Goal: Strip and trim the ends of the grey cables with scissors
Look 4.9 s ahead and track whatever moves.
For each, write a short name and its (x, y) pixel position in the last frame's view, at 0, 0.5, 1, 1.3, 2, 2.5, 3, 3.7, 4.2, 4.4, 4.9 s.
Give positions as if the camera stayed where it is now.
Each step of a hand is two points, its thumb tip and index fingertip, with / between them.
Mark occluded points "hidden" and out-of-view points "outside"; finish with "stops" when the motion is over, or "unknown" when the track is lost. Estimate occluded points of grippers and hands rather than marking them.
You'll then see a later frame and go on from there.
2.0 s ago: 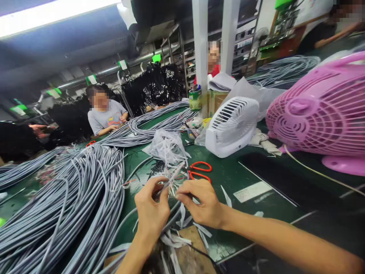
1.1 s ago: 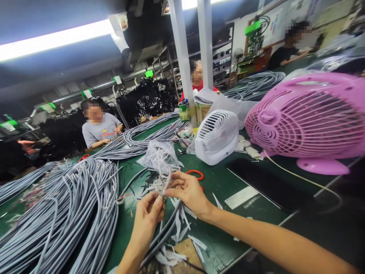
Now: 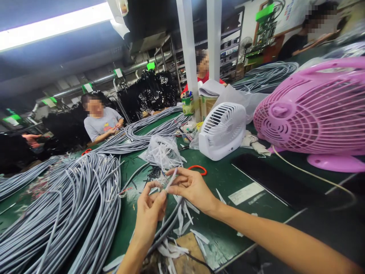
grey cable with stripped end: (164, 191) (166, 193) (163, 194) (161, 197) (166, 198) (165, 201) (164, 194) (147, 184) (162, 192) (158, 194) (164, 196)
thin metal pick: hidden hidden hidden hidden (184, 192) (183, 192) (191, 196) (197, 204) (180, 183) (182, 168) (182, 201)
left hand: (166, 189)/(162, 188) (170, 192)/(171, 195) (163, 192)/(165, 203) (159, 189)/(164, 204) (173, 196)/(176, 192) (178, 201)/(176, 199) (166, 191)/(166, 191) (153, 180)/(149, 190) (165, 192)/(157, 189) (163, 191)/(159, 188) (164, 198)/(166, 207)
right hand: (164, 194)/(165, 175) (172, 182)/(168, 176) (178, 173)/(174, 172) (168, 192)/(164, 188) (169, 190)/(167, 191) (169, 190)/(169, 193) (173, 185)/(171, 191) (176, 196)/(184, 204) (167, 183)/(164, 186) (176, 169)/(174, 171) (168, 189)/(171, 200)

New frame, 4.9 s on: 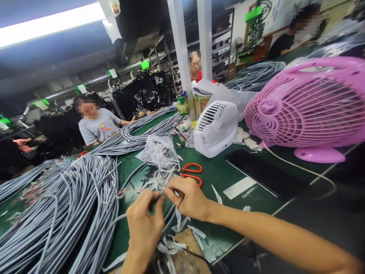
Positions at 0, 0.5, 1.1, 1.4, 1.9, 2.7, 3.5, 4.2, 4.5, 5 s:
grey cable with stripped end: (160, 194) (151, 192) (159, 193) (160, 196) (162, 196) (159, 193) (157, 191) (149, 185) (145, 185) (153, 193)
thin metal pick: (179, 198) (178, 185) (182, 193) (176, 191) (178, 195) (184, 185) (187, 195) (185, 219) (185, 209) (176, 198)
left hand: (161, 196)/(163, 205) (151, 194)/(154, 194) (157, 195)/(160, 197) (156, 196)/(162, 195) (162, 196)/(165, 197) (160, 192)/(161, 203) (159, 192)/(158, 197) (150, 184)/(149, 183) (148, 183)/(148, 187) (160, 191)/(163, 193)
right hand: (164, 187)/(168, 198) (166, 179)/(166, 182) (167, 187)/(167, 195) (159, 194)/(170, 196) (168, 190)/(169, 198) (167, 187)/(160, 191) (166, 190)/(167, 186) (164, 214)/(168, 225) (165, 202)/(167, 211) (163, 189)/(163, 196)

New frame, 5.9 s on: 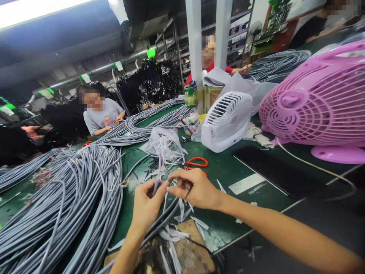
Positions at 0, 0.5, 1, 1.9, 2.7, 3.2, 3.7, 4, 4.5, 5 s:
grey cable with stripped end: (156, 186) (156, 186) (158, 181) (165, 179) (167, 185) (174, 186) (149, 179) (151, 179) (156, 178) (164, 180)
thin metal pick: (187, 190) (189, 195) (190, 178) (192, 168) (187, 183) (188, 179) (176, 182) (169, 183) (184, 186) (186, 185)
left hand: (171, 183)/(169, 193) (167, 181)/(165, 191) (161, 179)/(158, 180) (165, 183)/(164, 186) (162, 187)/(167, 188) (168, 187)/(172, 190) (152, 180)/(151, 172) (153, 181)/(152, 168) (157, 176)/(157, 169) (167, 180)/(164, 172)
right hand: (167, 188)/(167, 185) (173, 187)/(175, 194) (174, 175)/(177, 181) (176, 167)/(179, 161) (173, 178)/(180, 183) (173, 175)/(177, 179) unknown

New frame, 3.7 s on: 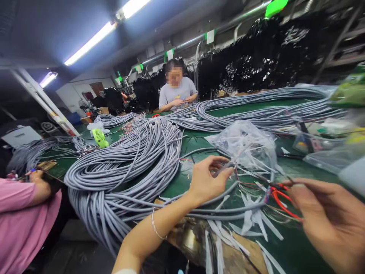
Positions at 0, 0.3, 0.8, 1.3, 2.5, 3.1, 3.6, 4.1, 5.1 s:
grey cable with stripped end: (226, 167) (231, 167) (243, 171) (257, 178) (265, 185) (236, 165) (225, 165) (249, 173) (248, 185)
thin metal pick: (281, 190) (265, 186) (294, 202) (298, 203) (337, 199) (352, 124) (260, 169) (274, 177) (266, 183)
left hand: (232, 169)/(232, 161) (235, 171)/(238, 158) (250, 169)/(244, 161) (266, 181)/(257, 170) (271, 188)/(262, 189) (243, 165)/(239, 166) (236, 159)/(225, 155) (251, 175)/(246, 165) (252, 171)/(240, 176)

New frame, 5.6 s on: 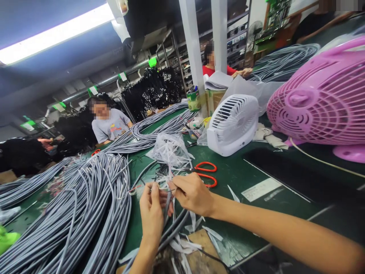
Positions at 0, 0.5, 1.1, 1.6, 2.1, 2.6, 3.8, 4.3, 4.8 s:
grey cable with stripped end: (168, 198) (168, 187) (161, 187) (157, 198) (160, 199) (146, 203) (156, 184) (168, 190) (158, 198)
thin metal pick: (181, 190) (182, 185) (183, 196) (186, 185) (181, 199) (185, 169) (192, 241) (186, 181) (193, 201)
left hand: (158, 182)/(159, 192) (169, 188)/(165, 180) (160, 189)/(159, 186) (154, 186)/(154, 193) (157, 185)/(155, 193) (139, 184)/(138, 192) (159, 182)/(159, 175) (167, 187)/(172, 200) (155, 180)/(157, 190)
right hand: (170, 181)/(175, 195) (172, 179)/(180, 194) (171, 189)/(169, 198) (172, 180)/(171, 187) (166, 193)/(162, 189) (175, 167)/(180, 178) (169, 223)/(166, 224) (169, 178)/(166, 181) (170, 186)/(168, 190)

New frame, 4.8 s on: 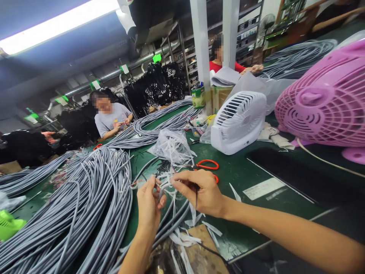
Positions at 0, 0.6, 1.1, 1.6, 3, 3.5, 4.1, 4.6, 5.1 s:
grey cable with stripped end: (160, 192) (164, 193) (168, 196) (172, 190) (164, 185) (160, 185) (167, 185) (166, 186) (170, 191)
thin metal pick: (196, 196) (200, 193) (198, 194) (197, 198) (189, 191) (186, 191) (192, 180) (191, 186) (192, 191)
left hand: (158, 174)/(159, 185) (154, 179)/(171, 181) (162, 207)/(176, 182) (174, 193)/(179, 190) (165, 186)/(170, 183) (160, 184)/(163, 183) (168, 187)/(171, 184) (166, 189)/(169, 187) (170, 192)/(173, 195)
right hand: (173, 181)/(170, 185) (177, 180)/(175, 184) (177, 178)/(173, 181) (176, 183)/(173, 186) (170, 183)/(188, 201) (167, 186)/(180, 206) (171, 177)/(172, 184) (171, 183)/(173, 189) (173, 186)/(181, 194)

